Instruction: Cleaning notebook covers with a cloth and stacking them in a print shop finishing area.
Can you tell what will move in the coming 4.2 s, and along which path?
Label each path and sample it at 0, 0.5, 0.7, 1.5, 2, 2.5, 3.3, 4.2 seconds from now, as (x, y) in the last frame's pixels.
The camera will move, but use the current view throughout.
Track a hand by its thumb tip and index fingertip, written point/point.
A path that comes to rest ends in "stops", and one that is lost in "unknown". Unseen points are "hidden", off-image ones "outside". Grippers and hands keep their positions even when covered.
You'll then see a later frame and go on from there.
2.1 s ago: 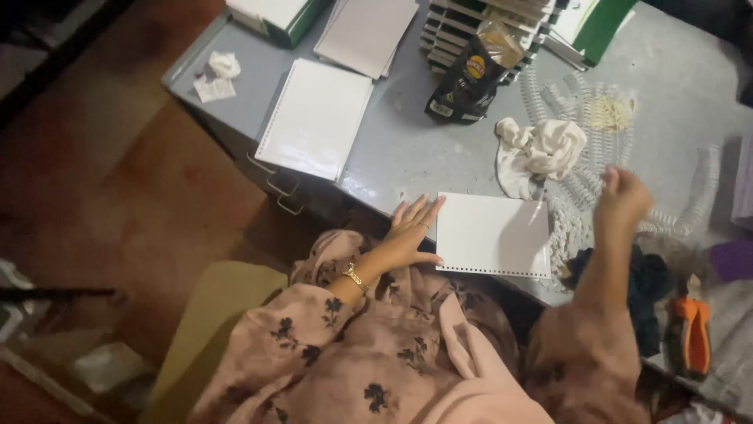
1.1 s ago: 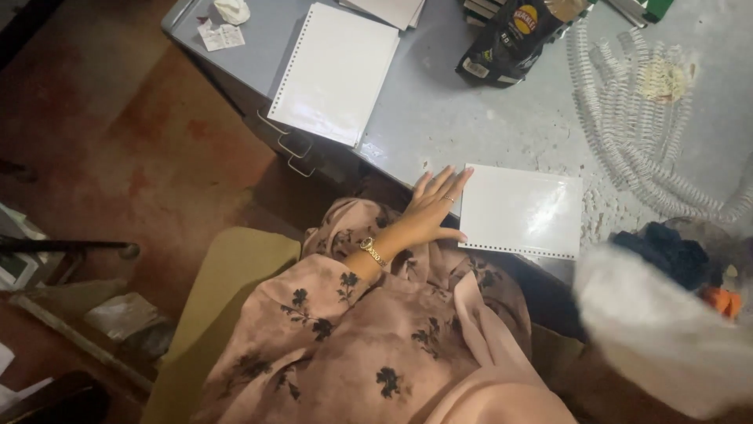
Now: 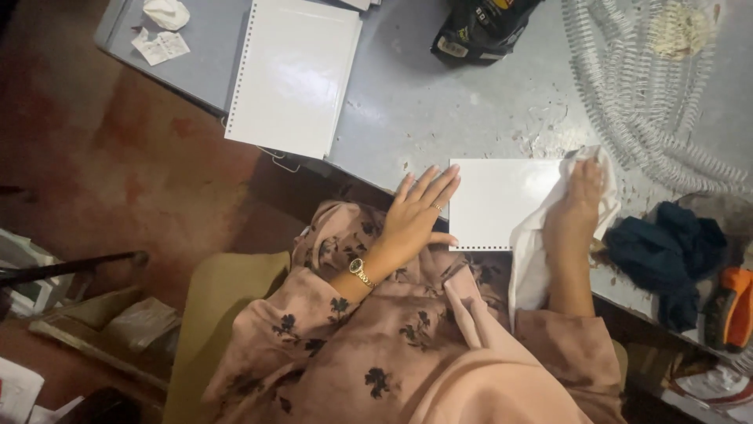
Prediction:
white cloth: (565, 218) (553, 294) (570, 257) (524, 237) (502, 212) (498, 228) (509, 217) (545, 270)
right hand: (572, 200)/(577, 167) (602, 284)/(583, 263) (610, 208)/(609, 191) (530, 190)/(534, 163) (489, 183)/(483, 161) (480, 197)/(470, 171) (477, 189)/(467, 167) (557, 255)/(550, 240)

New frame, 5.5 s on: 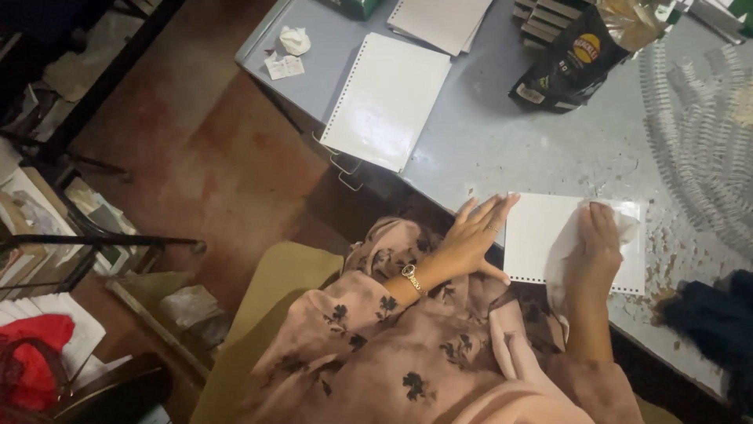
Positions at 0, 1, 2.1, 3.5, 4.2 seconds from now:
white cloth: (588, 247) (571, 284) (612, 252) (580, 242) (542, 237)
right hand: (568, 239)/(577, 211) (584, 272)/(582, 241) (617, 221)/(621, 201) (565, 223)/(569, 201) (529, 225)/(522, 201)

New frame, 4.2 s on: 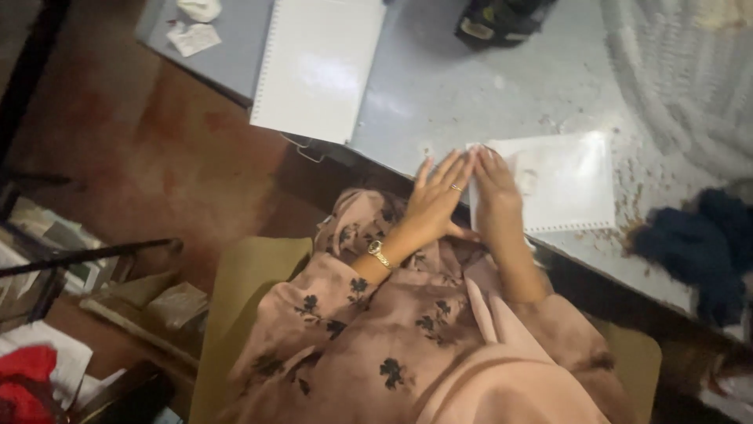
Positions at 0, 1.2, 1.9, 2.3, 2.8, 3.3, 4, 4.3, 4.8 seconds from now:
white punched notebook cover: (542, 185) (542, 185) (542, 185) (542, 185) (542, 185) (544, 183) (535, 184) (533, 179) (467, 146)
white cloth: (506, 191) (513, 238) (561, 229) (526, 216) (570, 201) (487, 225) (558, 233) (534, 232) (554, 247)
left hand: (472, 243)/(475, 153) (465, 231)/(480, 161) (478, 244)/(481, 161) (477, 245)/(480, 161) (480, 242)/(482, 158) (469, 245)/(473, 152) (467, 209)/(464, 162) (481, 216)/(477, 232) (381, 178)/(394, 167)
right hand: (491, 180)/(481, 156) (483, 248)/(468, 227) (555, 225)/(555, 199) (525, 216)/(515, 184) (574, 180)/(576, 150) (472, 222)/(458, 209) (574, 208)/(573, 186) (540, 218)/(529, 203) (559, 216)/(556, 191)

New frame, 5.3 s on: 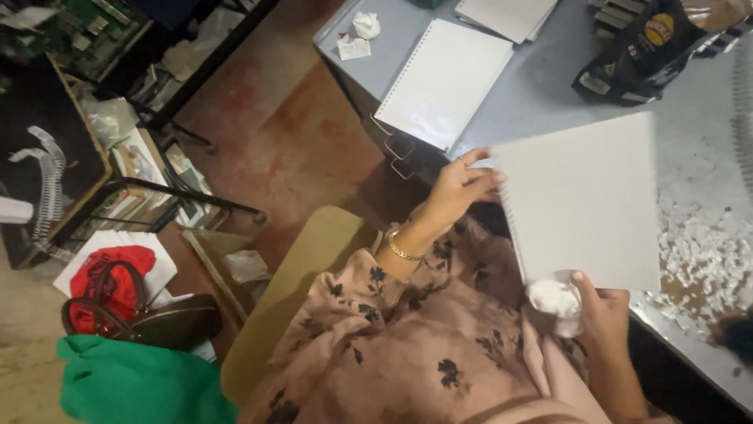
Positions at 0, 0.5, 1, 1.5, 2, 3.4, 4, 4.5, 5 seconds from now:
white punched notebook cover: (579, 206) (531, 234) (618, 207) (587, 161) outside outside stops
white punched notebook cover: (445, 84) (445, 84) (445, 84) (445, 84) (445, 84) (415, 67) (571, 196) (589, 188) (586, 187)
white cloth: (555, 303) (551, 307) (545, 313) (583, 300) (614, 288) (612, 278) (613, 280) (698, 293) outside
left hand: (501, 177)/(502, 153) (515, 223)/(533, 189) (543, 253)/(543, 235) (508, 197)/(513, 188) (464, 19)/(456, 3) (410, 70)/(375, 46) (559, 171)/(559, 142) (539, 181)/(559, 144) (502, 230)/(501, 236)
right hand: (574, 270)/(580, 284) (560, 276)/(582, 255) (567, 271)/(543, 292) (631, 266)/(627, 247) (669, 258)/(651, 249) (655, 252)/(641, 249) (596, 283)/(662, 248) (727, 297)/outside outside

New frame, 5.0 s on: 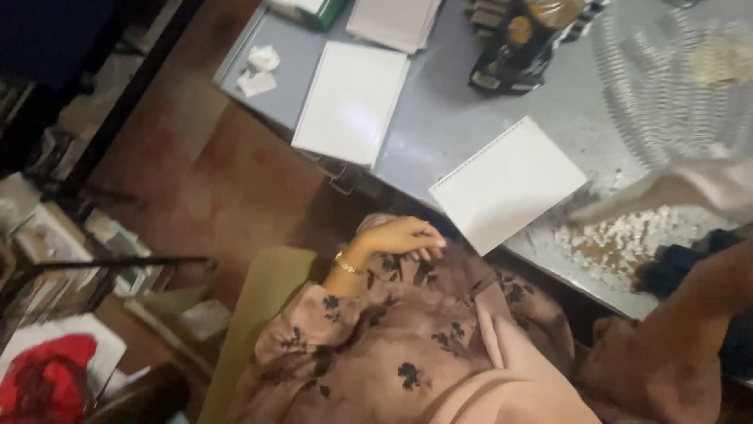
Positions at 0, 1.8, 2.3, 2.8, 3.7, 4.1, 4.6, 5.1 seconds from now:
white punched notebook cover: (508, 185) (526, 239) (524, 242) (517, 232) (519, 230) (525, 230) (521, 233) (534, 228)
white cloth: (682, 191) (603, 132) stops
dark teal cloth: (682, 261) (682, 261) hidden hidden (735, 297) (739, 289) (693, 242) (670, 258)
left hand: (444, 242)/(445, 246) (462, 245)/(466, 231) (460, 239)/(459, 231) (457, 219)/(454, 214) (550, 191)/(610, 191) (551, 215)/(576, 190) (523, 281)/(550, 229) (541, 281)/(567, 210)
right hand: (694, 197)/(712, 181) (710, 285)/(723, 292) unknown

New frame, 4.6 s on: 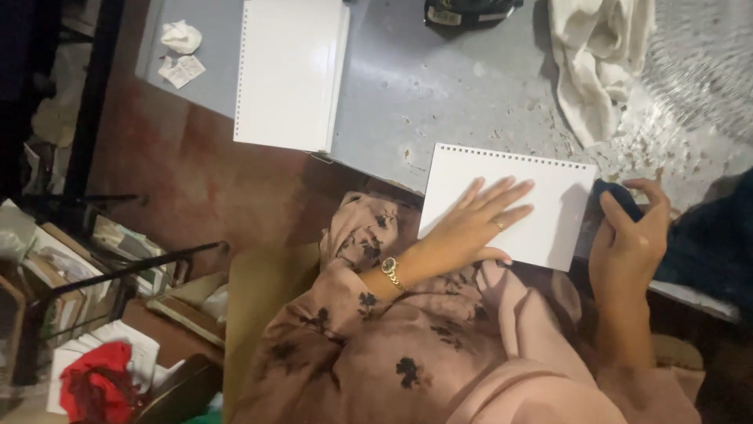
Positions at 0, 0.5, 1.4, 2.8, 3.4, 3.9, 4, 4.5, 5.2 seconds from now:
dark teal cloth: (706, 241) (692, 246) (675, 235) (704, 234) (702, 234) (706, 233) (705, 237) stops
left hand: (510, 264)/(535, 206) (529, 265)/(552, 186) (462, 228)/(467, 156) (458, 231)/(463, 157) (459, 231)/(464, 157) stops
right hand: (622, 206)/(602, 198) (720, 231)/(715, 267) (579, 208)/(563, 189) (628, 267)/(594, 230) (629, 241)/(597, 209) (627, 244)/(591, 219) (624, 241)/(590, 218) (628, 208)/(598, 191) (626, 212)/(594, 182)

